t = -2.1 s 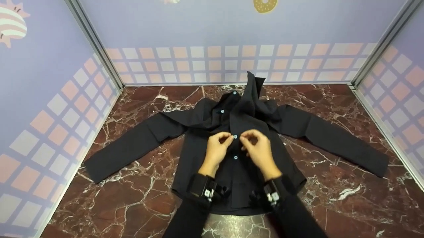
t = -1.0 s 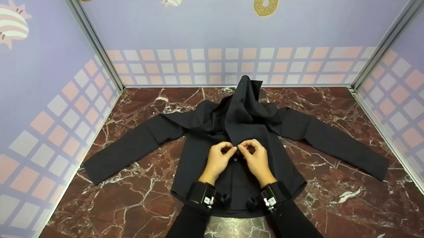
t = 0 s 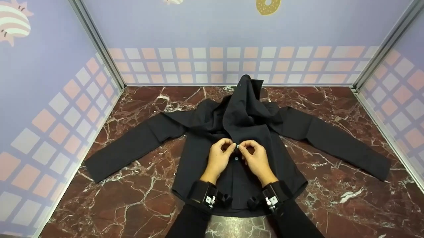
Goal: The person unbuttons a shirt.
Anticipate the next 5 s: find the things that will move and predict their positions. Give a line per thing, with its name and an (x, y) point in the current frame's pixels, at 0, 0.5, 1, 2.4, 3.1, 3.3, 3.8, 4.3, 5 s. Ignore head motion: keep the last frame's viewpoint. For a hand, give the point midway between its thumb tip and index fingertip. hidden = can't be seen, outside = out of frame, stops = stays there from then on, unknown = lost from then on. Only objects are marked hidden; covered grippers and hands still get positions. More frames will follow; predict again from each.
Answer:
left hand: (232, 141) (232, 141) (232, 141) (233, 143) (233, 141) (233, 141) (218, 133) (228, 138) (236, 150)
right hand: (237, 144) (236, 143) (237, 143) (238, 142) (237, 142) (237, 142) (252, 135) stops

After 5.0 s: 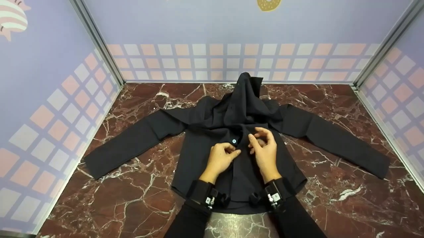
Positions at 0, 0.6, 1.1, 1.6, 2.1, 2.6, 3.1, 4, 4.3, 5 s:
right hand: (250, 131) (236, 148) stops

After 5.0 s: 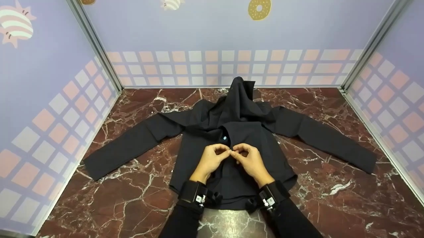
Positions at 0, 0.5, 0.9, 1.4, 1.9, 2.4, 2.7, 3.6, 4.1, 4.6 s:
black button-up shirt: (231, 144) (232, 145) (231, 144) (232, 146) (233, 156) (235, 157) (236, 157) (232, 149) (233, 149) (230, 139)
left hand: (228, 148) (221, 143) (215, 141) (192, 173) (182, 188) (195, 123) (202, 112) (194, 112) (209, 114) (203, 76)
right hand: (230, 148) (238, 142) (243, 147) (272, 166) (287, 184) (274, 117) (258, 105) (253, 116) (251, 121) (249, 87)

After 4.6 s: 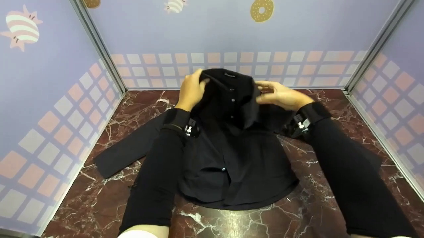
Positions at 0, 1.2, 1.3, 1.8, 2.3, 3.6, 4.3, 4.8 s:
left hand: (206, 78) (216, 97) (211, 118) (203, 138) (173, 111) (154, 116) (203, 140) unknown
right hand: (251, 90) (252, 98) (251, 119) (270, 135) (251, 135) (254, 138) (259, 123) (323, 128)

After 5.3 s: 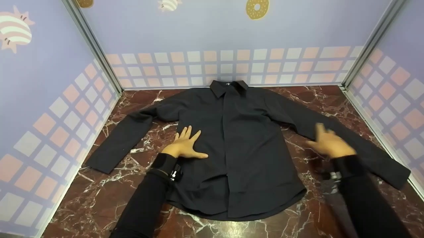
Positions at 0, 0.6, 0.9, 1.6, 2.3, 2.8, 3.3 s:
left hand: (201, 140) (198, 151) unknown
right hand: (303, 130) (263, 160) (268, 155) (273, 133) (267, 114) (264, 105) unknown

